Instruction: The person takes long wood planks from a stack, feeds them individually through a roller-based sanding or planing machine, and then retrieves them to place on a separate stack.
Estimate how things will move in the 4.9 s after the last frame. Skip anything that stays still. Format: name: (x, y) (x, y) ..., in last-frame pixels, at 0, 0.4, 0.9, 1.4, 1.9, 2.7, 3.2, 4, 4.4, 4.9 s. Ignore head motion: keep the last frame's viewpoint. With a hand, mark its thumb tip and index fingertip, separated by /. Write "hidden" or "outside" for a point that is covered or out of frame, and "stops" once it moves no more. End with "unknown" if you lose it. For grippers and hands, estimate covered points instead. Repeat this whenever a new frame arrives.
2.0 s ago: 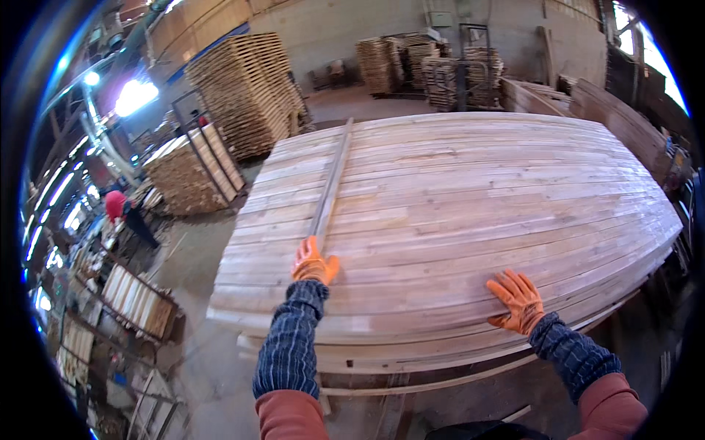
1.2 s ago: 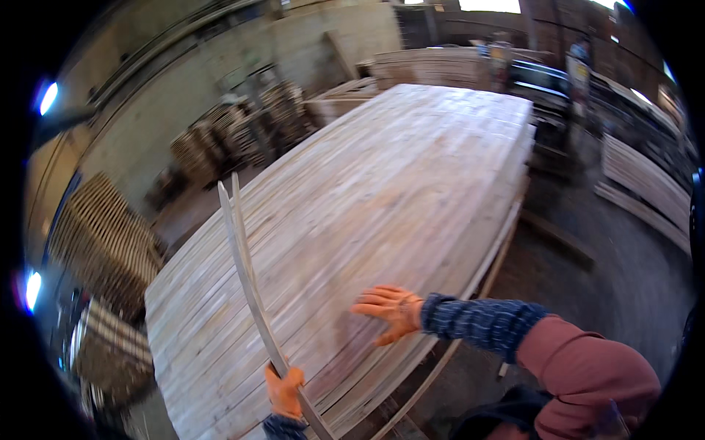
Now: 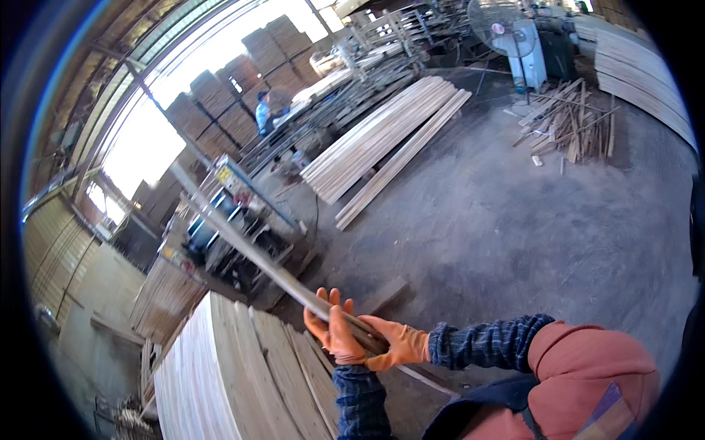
thin wooden spacer sticks: (289, 283) (422, 281) (550, 203) hidden hidden hidden hidden hidden hidden hidden
bundle of long wood planks: hidden hidden hidden hidden hidden (262, 382) (256, 394) (253, 410) (234, 395) (239, 365)
left hand: (338, 310)/(313, 301) (405, 292)/(407, 292) (414, 305)/(418, 305) (412, 298)/(412, 303) (400, 380)/(400, 385) (277, 386)/(282, 389) (247, 424)/(260, 425) (252, 412)/(260, 423) (236, 365)/(239, 371) (239, 389)/(243, 390)
right hand: (367, 359)/(354, 312) (454, 314)/(445, 307) (549, 220)/(551, 218) (508, 192)/(505, 185) (337, 286)/(337, 285) (253, 291)/(256, 291) (218, 305)/(218, 304) (215, 301)/(211, 301) (216, 345)/(218, 365) (232, 340)/(243, 361)

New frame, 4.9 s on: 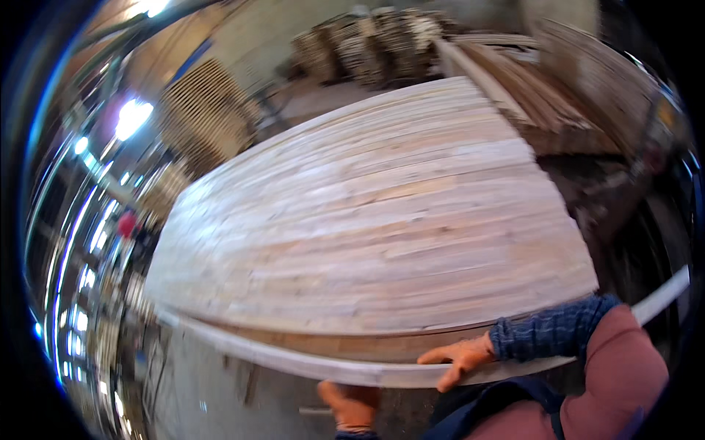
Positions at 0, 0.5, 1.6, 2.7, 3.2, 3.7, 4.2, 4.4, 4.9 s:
bundle of long wood planks: (391, 375) (506, 351) (474, 340) (432, 357) (412, 343) stops
bundle of long wood planks: hidden hidden hidden hidden (339, 315) (326, 324) (331, 322) (320, 329) (297, 332)
left hand: (331, 374)/(352, 359) (377, 277)/(383, 274) (423, 366)/(418, 352) (384, 367)/(380, 337) (404, 349)/(389, 327) (310, 315)/(323, 315) (315, 315)/(326, 316) (311, 321)/(324, 318) (348, 341)/(363, 336)
right hand: (442, 386)/(421, 361) (507, 370)/(479, 335) (525, 349)/(502, 329) (533, 347)/(526, 318) (481, 304)/(490, 290) (496, 315)/(510, 300) (499, 306)/(508, 300) (445, 330)/(453, 313) (305, 342)/(308, 327)

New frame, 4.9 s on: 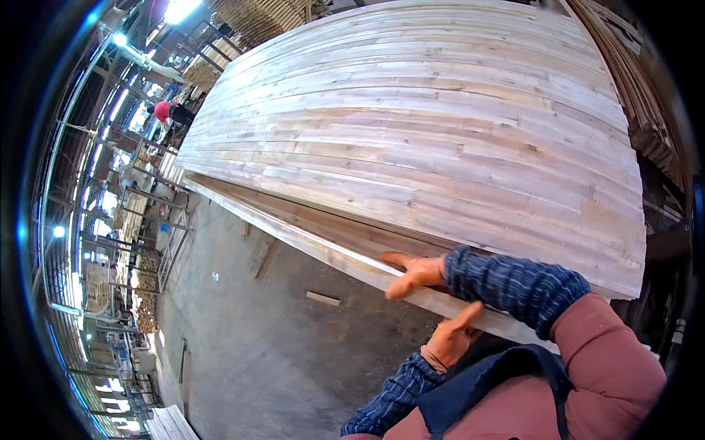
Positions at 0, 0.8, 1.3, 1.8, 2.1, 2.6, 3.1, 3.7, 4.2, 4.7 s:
bundle of long wood planks: (380, 275) (581, 300) (643, 300) (621, 296) (573, 291) (537, 292) (534, 283) (495, 162) stops
bundle of long wood planks: hidden hidden hidden hidden hidden hidden hidden (358, 177) (323, 165) (306, 187)
left hand: (464, 306)/(476, 296) (352, 229)/(364, 222) (418, 221)/(426, 220) (472, 301)/(473, 296) (411, 286)/(424, 246) (483, 310)/(499, 263) (407, 278)/(419, 237) (362, 183)/(358, 181) (313, 155)/(323, 158) (391, 232)/(410, 229)
right hand: (392, 296)/(386, 259) (555, 333)/(539, 288) (585, 321)/(583, 278) (562, 319)/(554, 279) (596, 339)/(602, 296) (552, 324)/(545, 286) (588, 326)/(593, 285) (565, 217)/(572, 213) (562, 234)/(574, 216) (319, 202)/(328, 186)

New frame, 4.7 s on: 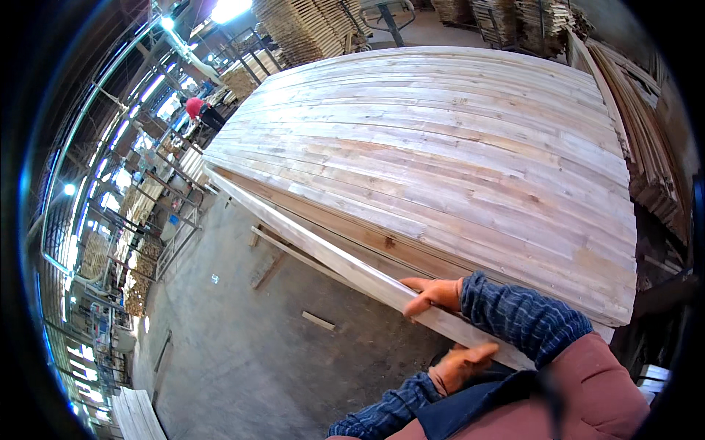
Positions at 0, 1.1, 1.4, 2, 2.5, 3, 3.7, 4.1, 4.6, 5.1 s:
bundle of long wood planks: (386, 288) (552, 345) (575, 348) (531, 333) (507, 323) (522, 328) (605, 353) (618, 342) (641, 354) (654, 365)
right hand: (412, 317)/(406, 286) (558, 368)/(554, 318) (588, 367)/(588, 327) (555, 364)/(554, 326) (588, 376)/(600, 334) (557, 364)/(557, 321) (590, 362)/(598, 336) (593, 340)/(607, 324) (615, 336)/(622, 327) (626, 352)/(642, 331)

